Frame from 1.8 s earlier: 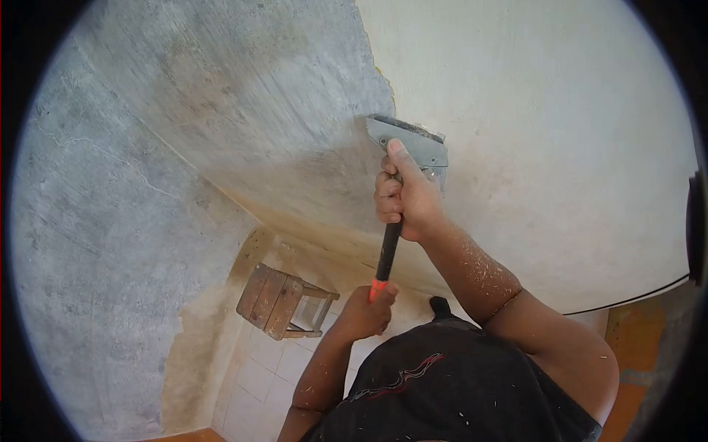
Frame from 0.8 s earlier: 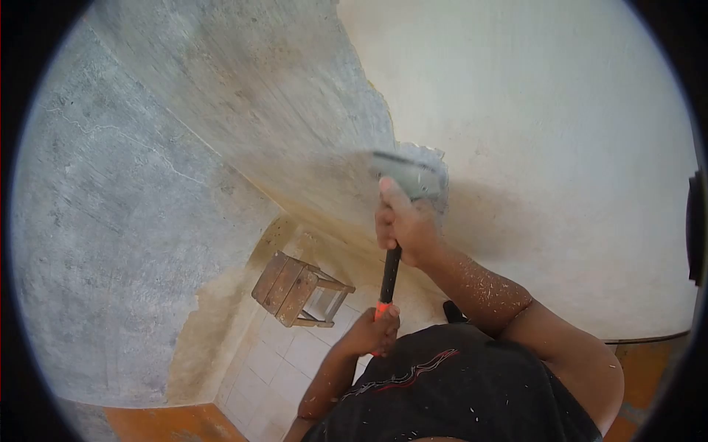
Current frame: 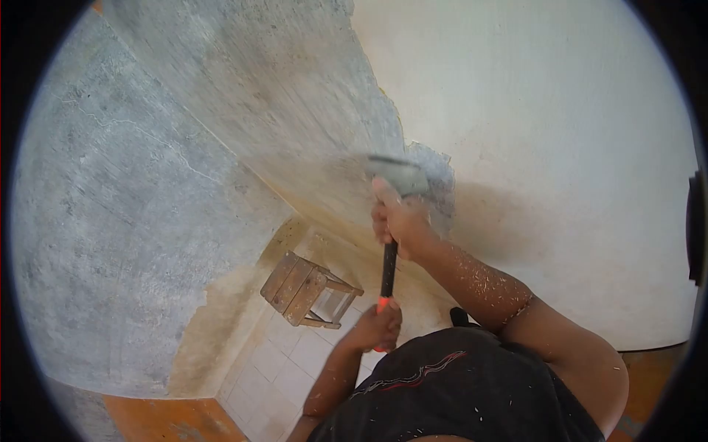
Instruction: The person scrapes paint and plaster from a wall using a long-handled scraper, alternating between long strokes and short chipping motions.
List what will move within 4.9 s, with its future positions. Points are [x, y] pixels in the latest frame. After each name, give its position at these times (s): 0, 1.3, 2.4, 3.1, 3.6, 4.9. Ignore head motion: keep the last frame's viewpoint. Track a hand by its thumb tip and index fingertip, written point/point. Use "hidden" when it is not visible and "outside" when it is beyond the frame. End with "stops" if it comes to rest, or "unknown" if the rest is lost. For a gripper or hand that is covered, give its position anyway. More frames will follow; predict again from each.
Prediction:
long-handled scraper with black and orange handle: [391, 253] [385, 240] [403, 246] [402, 251] [405, 251] [410, 260]
left hand: [397, 302]/[391, 326] [388, 301]/[381, 318] [380, 320]/[385, 339] [381, 321]/[383, 340] [384, 325]/[388, 341] [391, 333]/[395, 354]
right hand: [376, 183]/[384, 206] [375, 166]/[383, 191] [402, 165]/[406, 193] [405, 169]/[410, 201] [403, 165]/[410, 197] [403, 186]/[409, 211]

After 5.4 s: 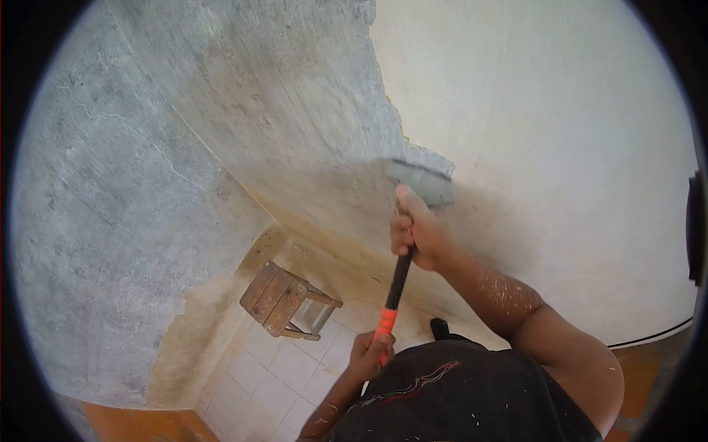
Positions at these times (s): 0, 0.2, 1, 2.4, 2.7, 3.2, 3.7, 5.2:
long-handled scraper with black and orange handle: [404, 261] [395, 247] [400, 250] [395, 256] [397, 251] [411, 268] [401, 262] [402, 258]
left hand: [383, 332]/[387, 353] [374, 324]/[377, 346] [378, 327]/[382, 347] [376, 327]/[384, 346] [378, 326]/[382, 346] [399, 337]/[397, 350] [386, 333]/[383, 345] [394, 330]/[396, 342]
right hand: [401, 187]/[405, 212] [398, 166]/[401, 192] [399, 172]/[402, 196] [389, 171]/[394, 196] [396, 173]/[400, 198] [410, 186]/[415, 213] [398, 186]/[406, 211] [390, 187]/[398, 209]

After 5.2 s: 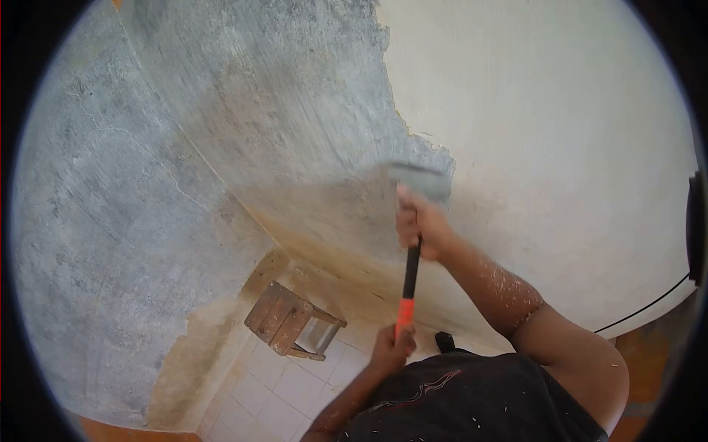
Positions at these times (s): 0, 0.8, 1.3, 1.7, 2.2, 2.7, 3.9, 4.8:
long-handled scraper with black and orange handle: [414, 254] [412, 256] [401, 229] [399, 232] [398, 228] [392, 228] [389, 216] [388, 217]
left hand: [409, 326]/[412, 339] [408, 323]/[413, 336] [397, 309]/[402, 325] [389, 312]/[390, 334] [383, 308]/[387, 327] [378, 308]/[381, 324] [383, 293]/[390, 310] [382, 292]/[391, 308]
right hand: [401, 190]/[409, 209] [398, 185]/[409, 206] [390, 151]/[396, 173] [391, 158]/[401, 182] [396, 144]/[401, 170] [395, 146]/[399, 169] [382, 138]/[390, 161] [373, 142]/[382, 164]

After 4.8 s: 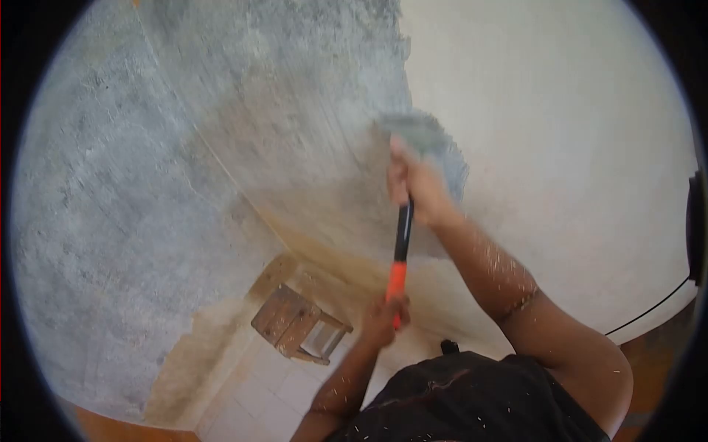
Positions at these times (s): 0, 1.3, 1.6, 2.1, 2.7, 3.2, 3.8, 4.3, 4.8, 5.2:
long-handled scraper with black and orange handle: [405, 218] [413, 245] [408, 219] [399, 224] [412, 242] [409, 235] [404, 224] [408, 198] [386, 217] [426, 245]
left hand: [396, 291]/[404, 307] [406, 314]/[411, 327] [396, 300]/[404, 315] [383, 306]/[391, 321] [399, 308]/[406, 323] [394, 313]/[401, 328] [399, 299]/[405, 316] [392, 287]/[398, 306] [367, 309]/[372, 309] [409, 317]/[407, 324]
right hand: [393, 146]/[400, 167] [408, 172]/[411, 192] [407, 137]/[409, 159] [398, 140]/[401, 159] [407, 159]/[409, 181] [405, 153]/[413, 181] [394, 148]/[402, 175] [418, 106]/[416, 137] [400, 128]/[399, 151] [437, 169]/[436, 193]

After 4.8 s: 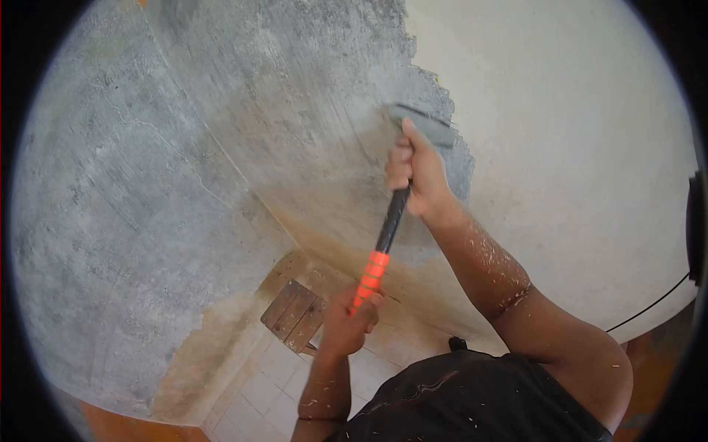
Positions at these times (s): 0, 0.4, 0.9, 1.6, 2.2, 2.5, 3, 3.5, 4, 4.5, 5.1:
long-handled scraper with black and orange handle: [396, 207] [434, 236] [434, 260] [436, 225] [442, 261] [434, 240] [432, 243] [434, 244] [431, 252] [431, 257] [431, 260]
left hand: [377, 296]/[382, 296] [418, 307]/[416, 315] [404, 312]/[419, 322] [402, 286]/[420, 298] [418, 319]/[439, 330] [395, 312]/[415, 318] [390, 309]/[409, 316] [398, 311]/[419, 317] [397, 317]/[420, 325] [402, 321]/[423, 327] [407, 317]/[428, 326]
right hand: [408, 123]/[407, 144] [444, 162]/[443, 185] [442, 193]/[438, 216] [442, 148]/[444, 174] [435, 197]/[443, 217] [442, 167]/[446, 191] [441, 169]/[448, 196] [436, 173]/[442, 195] [431, 186]/[436, 207] [431, 195]/[435, 214] [424, 197]/[434, 219]

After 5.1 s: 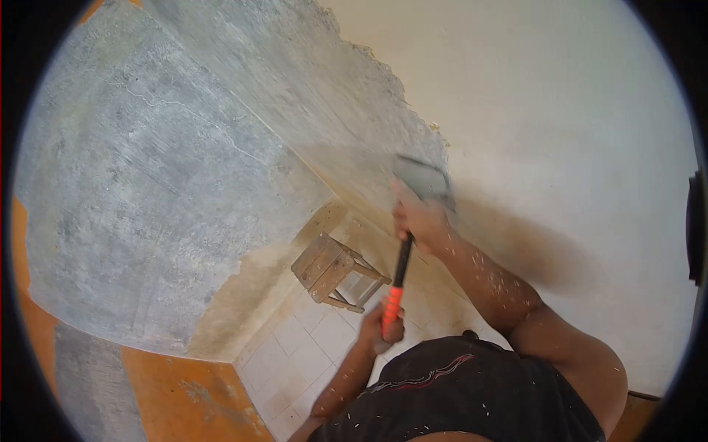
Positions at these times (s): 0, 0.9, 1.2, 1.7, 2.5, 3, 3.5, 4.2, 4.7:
long-handled scraper with black and orange handle: [405, 249] [395, 233] [396, 234] [405, 244] [385, 224] [400, 230] [411, 237] [378, 210] [374, 210]
left hand: [380, 299]/[400, 312] [363, 290]/[387, 304] [363, 293]/[389, 307] [373, 297]/[396, 311] [346, 286]/[369, 294] [366, 287]/[389, 295] [383, 289]/[402, 300] [341, 282]/[367, 285] [343, 280]/[369, 291]
right hand: [393, 182]/[405, 208] [385, 159]/[396, 188] [386, 165]/[394, 194] [393, 178]/[401, 201] [384, 142]/[391, 170] [393, 156]/[400, 185] [402, 169]/[409, 197] [369, 131]/[378, 155] [361, 121]/[371, 150]

